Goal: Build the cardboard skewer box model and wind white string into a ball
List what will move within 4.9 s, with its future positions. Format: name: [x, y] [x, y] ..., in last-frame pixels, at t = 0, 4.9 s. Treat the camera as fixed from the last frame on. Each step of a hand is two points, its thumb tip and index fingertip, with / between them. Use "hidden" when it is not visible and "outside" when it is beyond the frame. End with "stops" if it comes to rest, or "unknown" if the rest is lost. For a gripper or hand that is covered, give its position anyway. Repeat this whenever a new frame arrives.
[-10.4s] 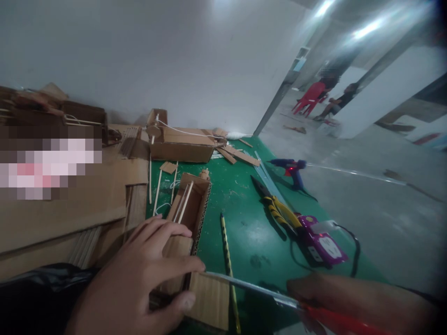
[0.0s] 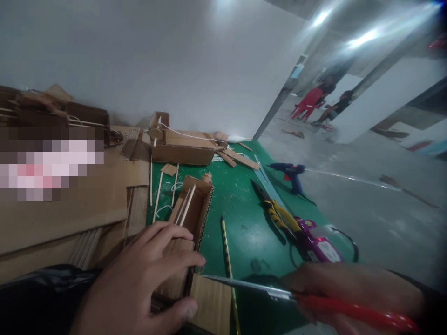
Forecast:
scissors with red and yellow handles: [288, 295] [236, 211]
right hand: [315, 319]/[314, 325] [189, 263]/[184, 255]

